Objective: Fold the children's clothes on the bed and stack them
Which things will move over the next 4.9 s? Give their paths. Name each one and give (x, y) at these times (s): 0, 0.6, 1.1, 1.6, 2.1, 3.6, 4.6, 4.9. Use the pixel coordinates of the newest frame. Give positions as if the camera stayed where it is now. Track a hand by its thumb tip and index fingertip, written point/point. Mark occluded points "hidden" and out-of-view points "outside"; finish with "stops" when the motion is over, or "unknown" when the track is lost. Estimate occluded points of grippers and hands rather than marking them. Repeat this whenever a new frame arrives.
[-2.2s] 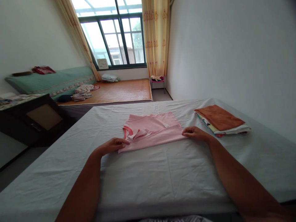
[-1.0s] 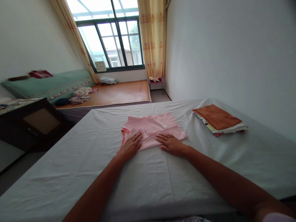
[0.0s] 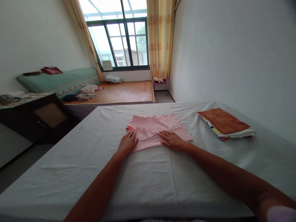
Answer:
light pink T-shirt: (156, 131) (156, 131) (156, 131) (154, 132) (156, 132) (156, 135) stops
left hand: (137, 139)/(137, 133) (136, 139)/(136, 133) (135, 127)/(134, 129) (139, 114)/(137, 119) (140, 122)/(142, 124) (131, 124)/(132, 123) (146, 134)/(144, 128) (128, 129)/(130, 125)
right hand: (162, 142)/(158, 134) (171, 121)/(171, 117) (171, 122)/(171, 117) (171, 121)/(171, 117) (172, 121)/(171, 117) (176, 120)/(176, 120) (160, 129)/(158, 124) (162, 127)/(160, 123)

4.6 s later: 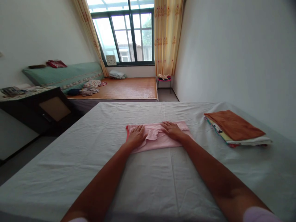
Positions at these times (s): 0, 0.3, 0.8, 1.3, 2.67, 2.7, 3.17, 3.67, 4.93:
light pink T-shirt: (155, 136) (155, 137) (157, 137) (157, 136) (161, 135) (162, 135) (161, 136) (161, 136) (143, 139)
left hand: (147, 135)/(146, 128) (129, 128)/(131, 124) (151, 143)/(155, 135) (152, 134)/(155, 137) (151, 139)/(154, 132) (151, 139)/(154, 132) (152, 140)/(155, 134) (153, 143)/(159, 141) (132, 133)/(130, 123)
right hand: (162, 130)/(160, 124) (165, 128)/(162, 124) (165, 128)/(163, 123) (165, 128)/(163, 123) (185, 131)/(186, 126) (186, 132)/(187, 127) (190, 135)/(192, 135) (193, 132)/(195, 129) (152, 127)/(150, 127)

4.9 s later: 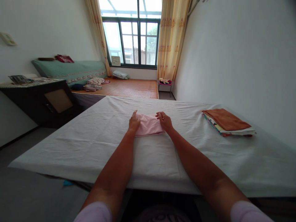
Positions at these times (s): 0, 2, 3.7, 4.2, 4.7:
light pink T-shirt: (149, 125) (222, 114) hidden (215, 108) (129, 98)
rust-brown shirt: (226, 119) (226, 119) hidden (222, 115) (133, 111)
white cartoon-print shirt: (240, 131) (240, 131) hidden (219, 120) (138, 109)
coral T-shirt with lettering: hidden hidden hidden (211, 128) (145, 115)
green and pink striped shirt: hidden hidden hidden (205, 128) (148, 119)
left hand: (140, 119)/(138, 110) (145, 120)/(145, 116) (150, 124)/(152, 123) (150, 123)/(153, 121) (130, 104)/(131, 99)
right hand: (158, 114)/(156, 114) (250, 116)/(252, 114) unknown

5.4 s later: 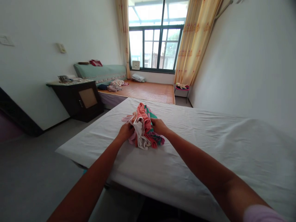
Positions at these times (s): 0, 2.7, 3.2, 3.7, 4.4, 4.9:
light pink T-shirt: (130, 121) (116, 130) (116, 130) (116, 130) (116, 130) hidden
rust-brown shirt: (135, 136) (141, 127) (139, 129) (149, 105) (152, 112) (139, 125)
white cartoon-print shirt: (140, 133) (122, 111) (118, 121) (118, 119) (101, 126) (101, 126)
coral T-shirt with lettering: (146, 122) (178, 126) stops
green and pink striped shirt: (155, 129) hidden hidden (164, 140) stops
left hand: (136, 128)/(136, 129) (99, 85)/(97, 84) (93, 100)/(92, 98) (102, 110)/(101, 108) (154, 125)/(152, 120) (129, 102)/(130, 109)
right hand: (151, 127)/(148, 126) (138, 130)/(138, 129) (138, 131)/(138, 131) (158, 96)/(157, 96) (159, 98)/(161, 99) (161, 102)/(163, 105)

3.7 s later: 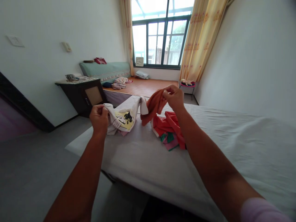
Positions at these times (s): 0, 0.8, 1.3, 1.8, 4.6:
rust-brown shirt: (154, 104) (156, 111) (141, 125) (139, 122) (132, 121)
white cartoon-print shirt: (123, 118) (103, 130) stops
green and pink striped shirt: (169, 140) (169, 140) (169, 140) (169, 140) (163, 105)
left hand: (106, 109)/(106, 107) (159, 125)/(157, 119) (133, 100)/(135, 108) (125, 105)/(126, 104) (125, 90)/(125, 90)
right hand: (164, 94)/(162, 95) (164, 97)/(167, 98) (167, 100)/(168, 104) (173, 99)/(172, 95) (170, 88)/(165, 84)

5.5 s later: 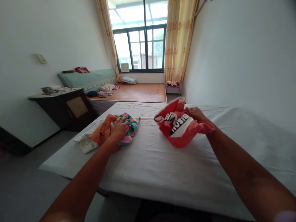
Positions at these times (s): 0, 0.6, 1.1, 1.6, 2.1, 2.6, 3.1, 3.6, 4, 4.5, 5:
coral T-shirt with lettering: (178, 133) (188, 135) (182, 124) (182, 124) (184, 134) (182, 134) (181, 135) (180, 135) (180, 135) (178, 135) (178, 130)
left hand: (129, 128)/(130, 125) (163, 127)/(165, 126) (150, 121)/(149, 120) (153, 124)/(153, 121) (154, 124)/(154, 122) (152, 127)/(155, 126) (150, 124)/(149, 123) (150, 126)/(151, 124) (151, 123)/(150, 126) (154, 124)/(152, 118) (148, 116)/(148, 115)

